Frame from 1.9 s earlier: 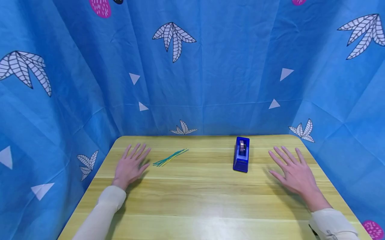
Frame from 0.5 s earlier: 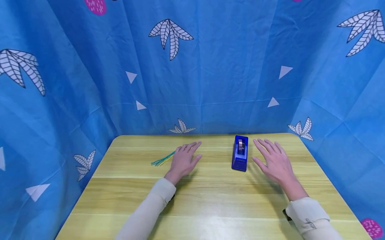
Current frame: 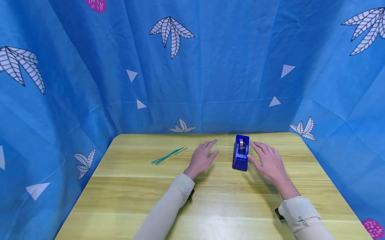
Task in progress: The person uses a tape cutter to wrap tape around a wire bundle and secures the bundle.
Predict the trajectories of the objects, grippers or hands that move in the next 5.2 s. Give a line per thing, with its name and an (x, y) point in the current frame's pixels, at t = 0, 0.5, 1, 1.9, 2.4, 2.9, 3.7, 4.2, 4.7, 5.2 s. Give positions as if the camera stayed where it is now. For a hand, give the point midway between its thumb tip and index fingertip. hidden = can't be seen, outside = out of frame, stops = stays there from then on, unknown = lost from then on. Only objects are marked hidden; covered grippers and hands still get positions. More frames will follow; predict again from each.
left hand: (219, 145) (233, 144) (236, 145) (238, 149) stops
right hand: (250, 148) (247, 151) (244, 153) (243, 156) (243, 156) (243, 156) (242, 156) (242, 156) (242, 155) (241, 148)

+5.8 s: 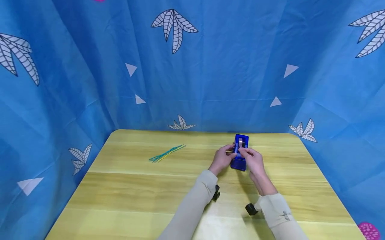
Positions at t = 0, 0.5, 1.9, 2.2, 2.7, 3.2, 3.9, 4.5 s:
right hand: (240, 149) (241, 149) (240, 159) (236, 162) (235, 168) (230, 176) (228, 184) (229, 182)

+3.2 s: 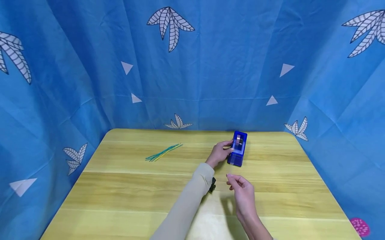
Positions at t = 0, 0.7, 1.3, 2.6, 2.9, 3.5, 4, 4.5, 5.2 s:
right hand: (227, 174) (225, 182) (226, 180) (226, 182) (223, 187) (221, 192) (217, 197) (219, 201) (220, 202)

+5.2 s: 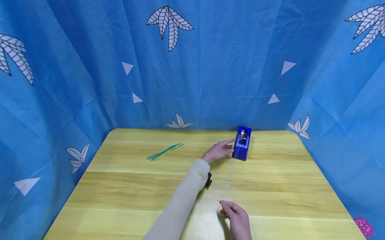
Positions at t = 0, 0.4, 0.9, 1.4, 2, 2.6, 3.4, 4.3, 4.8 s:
left hand: (235, 144) (220, 139) (189, 139) (166, 143) (161, 150) (164, 154) (162, 158) stops

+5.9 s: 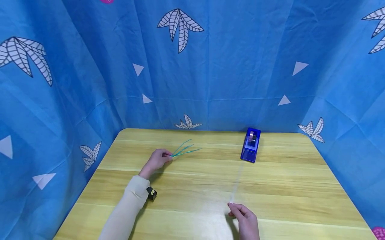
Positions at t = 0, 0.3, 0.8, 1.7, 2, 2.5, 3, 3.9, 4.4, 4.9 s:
green and yellow wire bundle: (177, 155) (181, 156) (185, 162) (186, 160) (186, 161) (187, 160) (193, 161) (216, 176) (226, 184) (232, 194)
left hand: (174, 156) (178, 158) (180, 163) (181, 162) (181, 161) (181, 161) (189, 162) (210, 175) (220, 183) (226, 192)

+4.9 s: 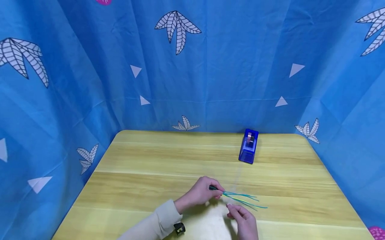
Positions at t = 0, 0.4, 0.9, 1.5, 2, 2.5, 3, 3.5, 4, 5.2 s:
right hand: (228, 205) (229, 204) (229, 203) (228, 203) (229, 205) (228, 205) (227, 205) (228, 204) (231, 202) (250, 184)

